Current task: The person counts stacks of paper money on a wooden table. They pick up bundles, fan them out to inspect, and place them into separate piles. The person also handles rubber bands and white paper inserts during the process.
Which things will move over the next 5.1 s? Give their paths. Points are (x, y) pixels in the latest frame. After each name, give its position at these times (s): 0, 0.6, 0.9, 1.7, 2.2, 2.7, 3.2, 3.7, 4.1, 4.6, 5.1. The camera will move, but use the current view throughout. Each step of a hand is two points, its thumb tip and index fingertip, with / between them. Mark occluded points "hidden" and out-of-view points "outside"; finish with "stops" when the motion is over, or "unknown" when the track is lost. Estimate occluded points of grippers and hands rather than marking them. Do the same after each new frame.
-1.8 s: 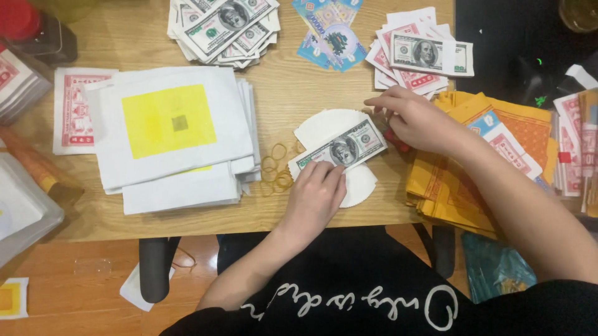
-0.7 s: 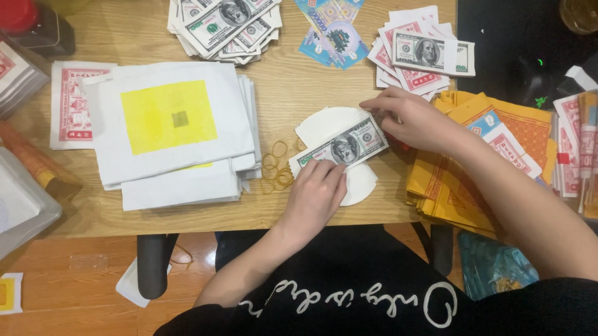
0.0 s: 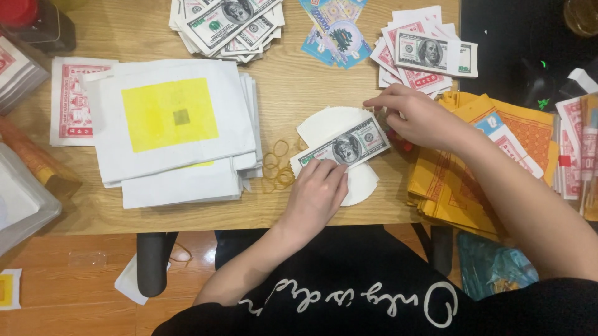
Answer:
thin bunch of hundred-dollar bills: (345, 147) (345, 147) (345, 147) (363, 148) (371, 131) (337, 123) outside (239, 7) stops
left hand: (344, 175)/(346, 168) (345, 176)/(346, 169) (344, 176)/(345, 168) (362, 163)/(358, 115) (374, 167)/(394, 140) (321, 151)/(335, 126) (336, 185)/(352, 168) (337, 171)/(342, 158) (338, 170)/(338, 164) (342, 184)/(337, 167) (340, 182)/(338, 166)
right hand: (390, 115)/(371, 106) (388, 114)/(366, 104) (386, 115)/(367, 107) (394, 145)/(377, 107) (418, 150)/(409, 100) (382, 95)/(375, 88) outside outside outside (335, 146)/(330, 115) (333, 144)/(335, 112)

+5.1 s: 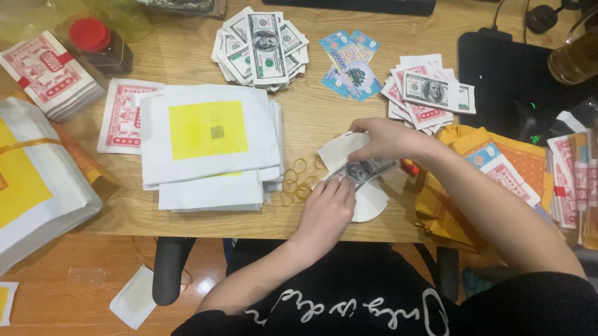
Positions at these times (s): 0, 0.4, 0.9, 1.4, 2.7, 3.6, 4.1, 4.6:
fanned stack of hundred-dollar bills: (356, 174) (367, 177) (364, 168) (369, 179) stops
left hand: (353, 198)/(352, 182) (357, 193)/(356, 181) (356, 176)/(352, 179) (355, 188)/(351, 185) (352, 189)/(348, 186) stops
right hand: (347, 162)/(349, 136) (364, 164)/(361, 151) (405, 147)/(403, 101) (402, 159)/(403, 126) (408, 141)/(410, 137) (401, 153)/(405, 127) (411, 152)/(401, 148) (418, 155)/(404, 157)

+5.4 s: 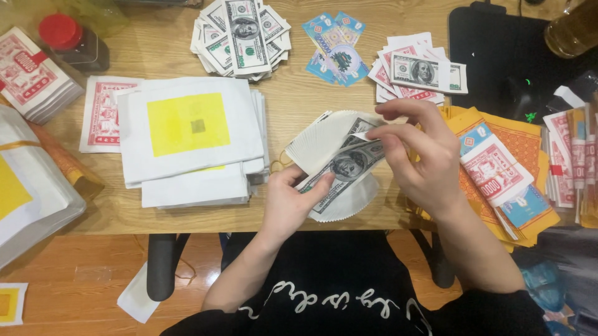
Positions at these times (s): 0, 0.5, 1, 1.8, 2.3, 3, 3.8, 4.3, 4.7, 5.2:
thin bunch of hundred-dollar bills: (346, 165) (345, 166) (345, 167) (348, 161) (369, 173) (358, 142) (340, 151) (251, 13) (247, 33) (247, 33)
left hand: (336, 175)/(328, 176) (336, 175)/(327, 177) (333, 175)/(326, 172) (338, 165)/(329, 167) (361, 189)/(350, 128) (363, 171)/(374, 158) (343, 166)/(354, 151) (341, 191)/(348, 184) (338, 181)/(335, 179) (342, 188)/(337, 175)
right hand: (385, 132)/(367, 134) (375, 135)/(365, 146) (371, 149)/(369, 146) (366, 167)/(366, 132) (391, 174)/(382, 151) (390, 142)/(386, 95) (354, 126)/(348, 110) (287, 30)/(291, 29) (317, 25)/(321, 36) (336, 156)/(339, 130)

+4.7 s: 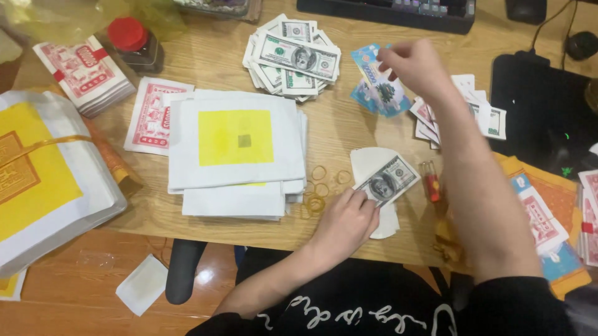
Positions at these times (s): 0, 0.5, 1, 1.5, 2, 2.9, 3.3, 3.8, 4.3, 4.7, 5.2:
fanned stack of hundred-dollar bills: (379, 189) (379, 189) (382, 188) (437, 207) (382, 199) (347, 182) (355, 190) (362, 190) (352, 192) (352, 190) (347, 185)
red lighter: (431, 182) (431, 182) (431, 182) (431, 182) (431, 182) (433, 158) (386, 193) (384, 197) (387, 194) (363, 192) (373, 189)
left hand: (377, 211)/(372, 208) (375, 216)/(372, 202) (373, 213)/(372, 201) (361, 169)/(370, 154) (386, 168)/(400, 153) (323, 180)/(339, 170) (309, 174)/(326, 163) (304, 174)/(322, 163) (305, 166)/(325, 155) (302, 168)/(324, 157) (299, 174)/(322, 162)
right hand: (378, 58)/(377, 67) (375, 185)/(379, 159) (387, 180)/(386, 128) (456, 196)/(424, 139) (403, 189)/(372, 139) (428, 170)/(424, 149) (390, 219)/(376, 214) (384, 214)/(378, 200) (377, 219)/(368, 213) (381, 202)/(368, 191) (377, 206)/(372, 194)

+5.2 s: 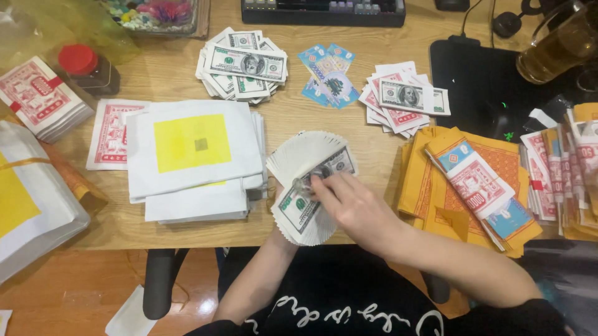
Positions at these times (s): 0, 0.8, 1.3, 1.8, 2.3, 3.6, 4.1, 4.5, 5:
fanned stack of hundred-dollar bills: (312, 188) (311, 194) (304, 193) (306, 194) (318, 193) (326, 164) (350, 208) (351, 184) (351, 196)
red lighter: (313, 179) (314, 191) (306, 195) (316, 194) (328, 195) hidden (354, 168) hidden hidden
left hand: (262, 182)/(285, 169) (255, 188)/(281, 175) (246, 191)/(274, 178) (269, 170)/(306, 155) (272, 169)/(314, 151) (309, 175)/(294, 155) (328, 211)/(333, 191) (331, 195)/(318, 167) (333, 201)/(331, 185)
right hand: (322, 196)/(316, 186) (320, 197)/(315, 189) (309, 207)/(306, 200) (314, 206)/(312, 195) (314, 197)/(319, 183) (404, 162)/(404, 140) (359, 210)/(351, 176) (363, 175)/(372, 156) (377, 192)/(393, 145)

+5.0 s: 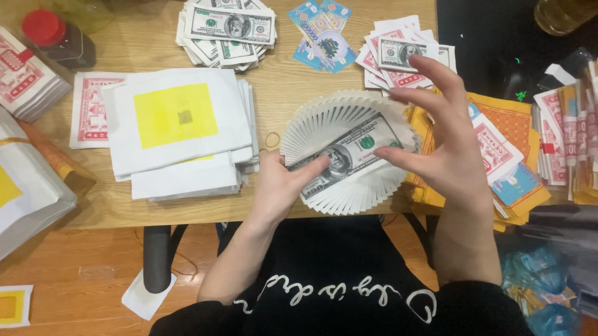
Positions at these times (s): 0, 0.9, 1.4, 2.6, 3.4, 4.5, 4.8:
fanned stack of hundred-dollar bills: (348, 154) (346, 154) (344, 155) (329, 153) (329, 153) (317, 144) (323, 140)
thin bunch of hundred-dollar bills: (348, 157) (346, 157) (343, 159) (364, 141) (345, 131) (229, 25) (221, 32)
left hand: (329, 161)/(327, 145) (330, 162)/(327, 144) (328, 162)/(328, 149) (352, 157)/(354, 139) (333, 142)/(335, 123) (335, 176)/(336, 170) (326, 167)/(328, 170)
right hand: (375, 147)/(393, 92) (366, 136)/(369, 102) (364, 125)/(364, 110) (377, 138)/(376, 94) (353, 137)/(358, 117) outside unknown

